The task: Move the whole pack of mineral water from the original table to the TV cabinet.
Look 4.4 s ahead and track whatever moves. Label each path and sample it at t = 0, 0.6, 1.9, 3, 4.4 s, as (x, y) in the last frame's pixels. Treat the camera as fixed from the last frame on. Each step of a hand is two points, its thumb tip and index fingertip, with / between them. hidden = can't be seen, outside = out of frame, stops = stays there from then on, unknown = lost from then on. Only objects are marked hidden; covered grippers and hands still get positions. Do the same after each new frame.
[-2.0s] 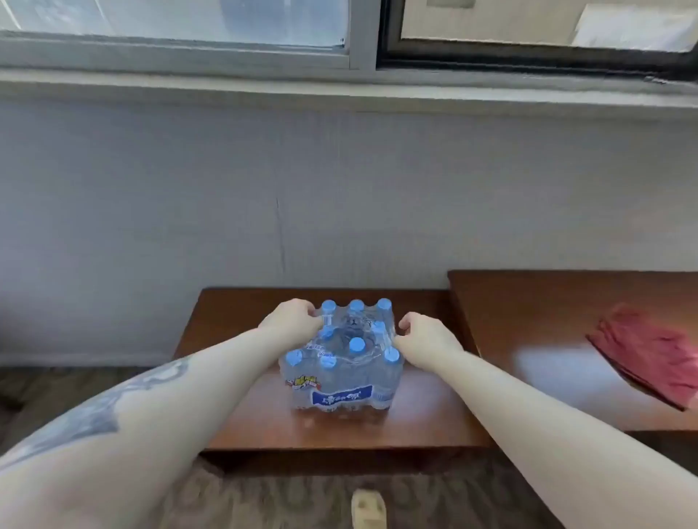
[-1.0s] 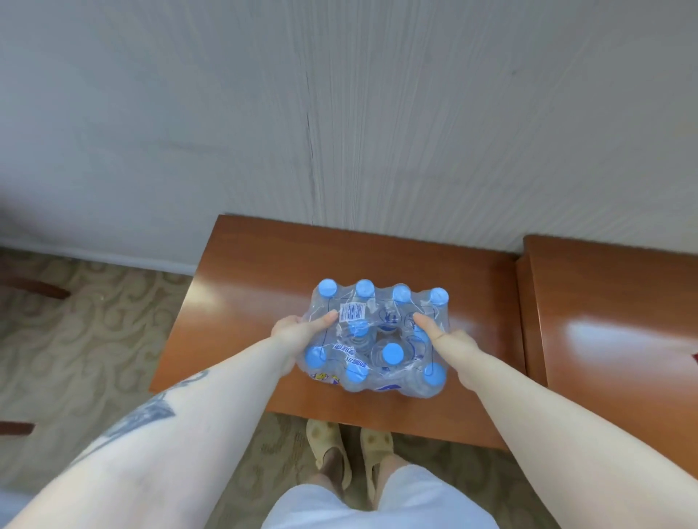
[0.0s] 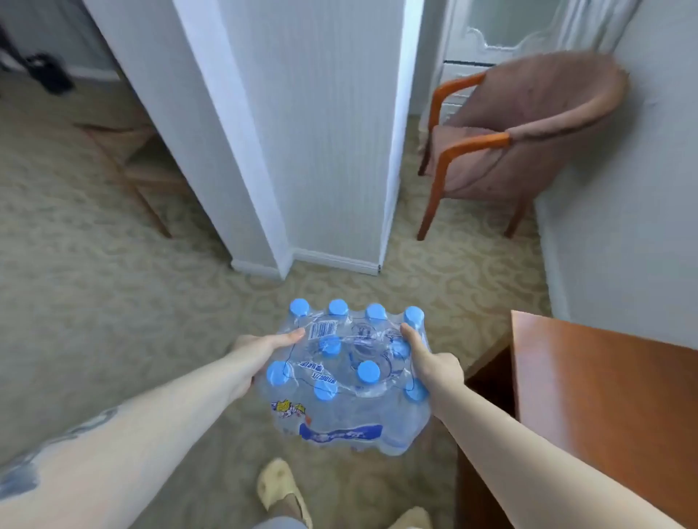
shrink-wrapped pack of water bottles: (347, 376) (70, 325) outside (8, 21) outside
left hand: (309, 335)/(291, 350) outside outside outside outside
right hand: (398, 321)/(410, 365) (139, 245)/(154, 275) outside (44, 10)/(36, 14) outside

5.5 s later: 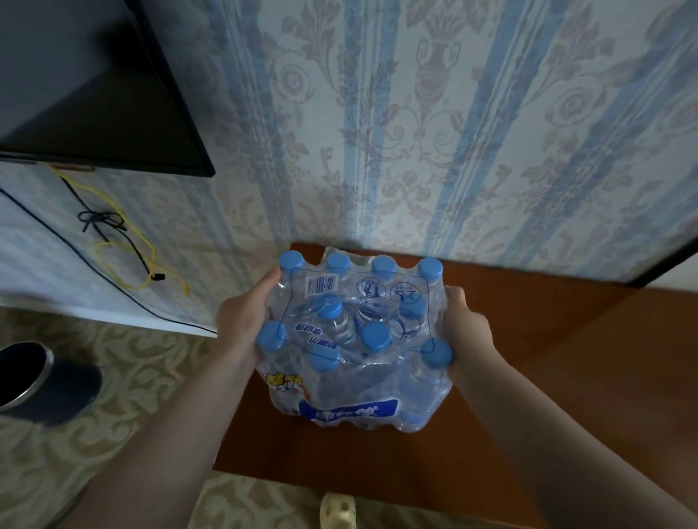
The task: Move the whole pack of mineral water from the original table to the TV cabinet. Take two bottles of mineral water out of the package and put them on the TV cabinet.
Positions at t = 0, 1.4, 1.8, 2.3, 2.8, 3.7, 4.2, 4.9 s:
shrink-wrapped pack of water bottles: (354, 340) (353, 343) (352, 342) (343, 338) (340, 337) (355, 343) (356, 344) (350, 344)
blue-capped water bottle: hidden (384, 344) (442, 248) (597, 369) (563, 376) (577, 376) stops
blue-capped water bottle: hidden hidden hidden hidden hidden (338, 334) (336, 334) (382, 309)
left hand: (283, 266)/(280, 295) (340, 337)/(319, 303) (338, 334)/(321, 299) (332, 338)/(317, 304) (331, 336)/(316, 302) (358, 357)/(314, 309) (360, 361)/(313, 310) (379, 361)/(332, 298)
right hand: (444, 290)/(428, 309) (370, 333)/(387, 316) (494, 146)/(504, 147) (606, 311)/(646, 326) (590, 336)/(619, 349) (332, 329)/(344, 291) (326, 326)/(354, 317) (384, 259)/(456, 280)

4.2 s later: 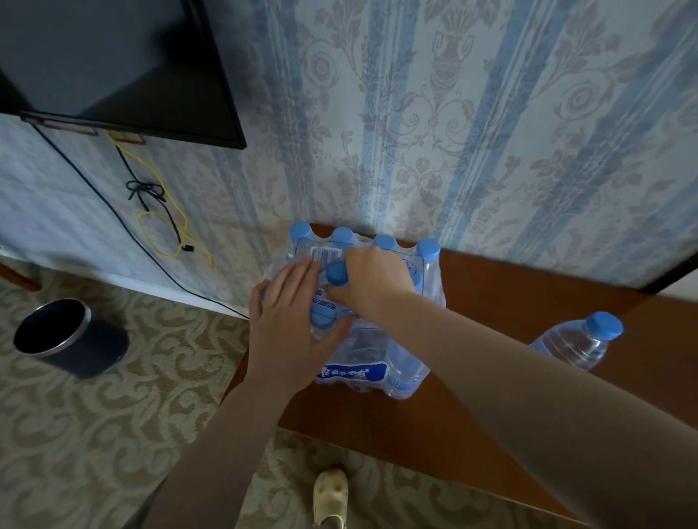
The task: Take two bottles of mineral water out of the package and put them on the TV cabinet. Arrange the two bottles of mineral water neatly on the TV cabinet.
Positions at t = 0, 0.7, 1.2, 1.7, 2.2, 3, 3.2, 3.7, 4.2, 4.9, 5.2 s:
shrink-wrapped pack of water bottles: (358, 316) (353, 316) (455, 327) stops
blue-capped water bottle: (569, 346) (569, 346) (569, 346) (569, 346) (569, 346) (574, 343) (647, 308) outside outside outside outside
blue-capped water bottle: (337, 297) (373, 258) outside (663, 425) (630, 384) stops
left hand: (352, 309)/(317, 266) (369, 313)/(333, 253) (488, 364)/(460, 302) (548, 488)/(519, 441) (533, 458)/(511, 410) (569, 496)/(569, 452) (595, 506)/(595, 461) outside/(694, 424) outside/(691, 394) outside/(693, 394) outside
right hand: (327, 282)/(352, 276) (373, 203)/(431, 223) outside (691, 385)/outside (657, 346)/(697, 372) (608, 315)/(614, 295) outside outside outside outside outside

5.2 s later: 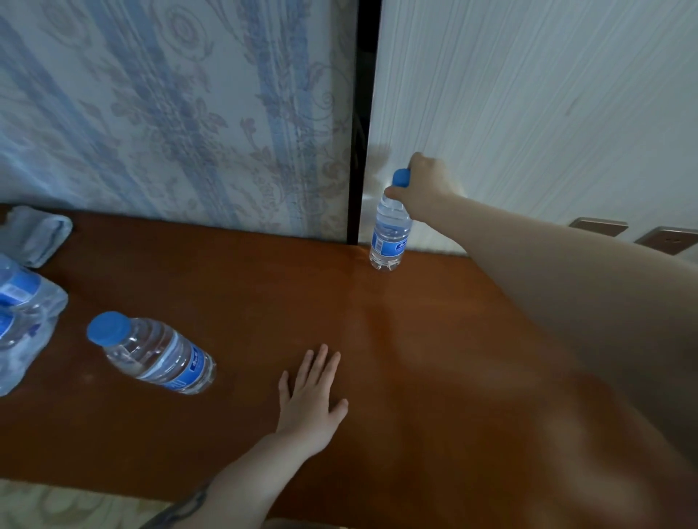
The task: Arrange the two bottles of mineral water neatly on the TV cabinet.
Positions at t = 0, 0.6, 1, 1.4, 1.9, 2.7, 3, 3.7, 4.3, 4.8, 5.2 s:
blue-capped water bottle: (156, 354) (156, 354) (152, 359) (163, 363) (367, 294) (422, 217) (421, 216) (419, 218) (419, 218) (423, 213) (423, 213)
left hand: (345, 392)/(337, 347) (330, 400)/(335, 352) (311, 408)/(310, 393) (302, 411)/(305, 387) (334, 393)/(334, 350) (354, 375)/(347, 330) stops
right hand: (388, 186)/(410, 176) (374, 174)/(403, 146) (86, 359)/(88, 306) (120, 363)/(127, 330) (346, 263)/(376, 255) (421, 177)/(447, 178) (420, 172)/(451, 168) (387, 180)/(389, 163) (411, 179)/(419, 159) (430, 191)/(438, 168) (429, 190)/(443, 172)

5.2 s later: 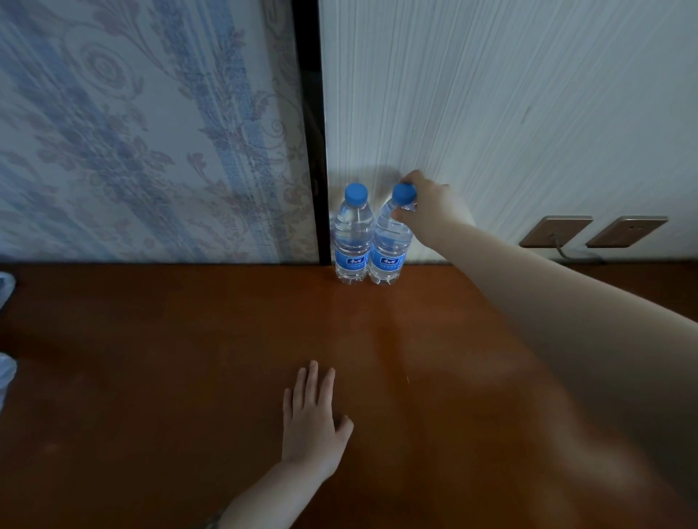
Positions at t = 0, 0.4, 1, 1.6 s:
blue-capped water bottle: (392, 236) (391, 236) (392, 236) (387, 254)
right hand: (395, 208)/(407, 188) (388, 210)/(410, 197) (383, 219)/(408, 199) (355, 207)/(361, 181)

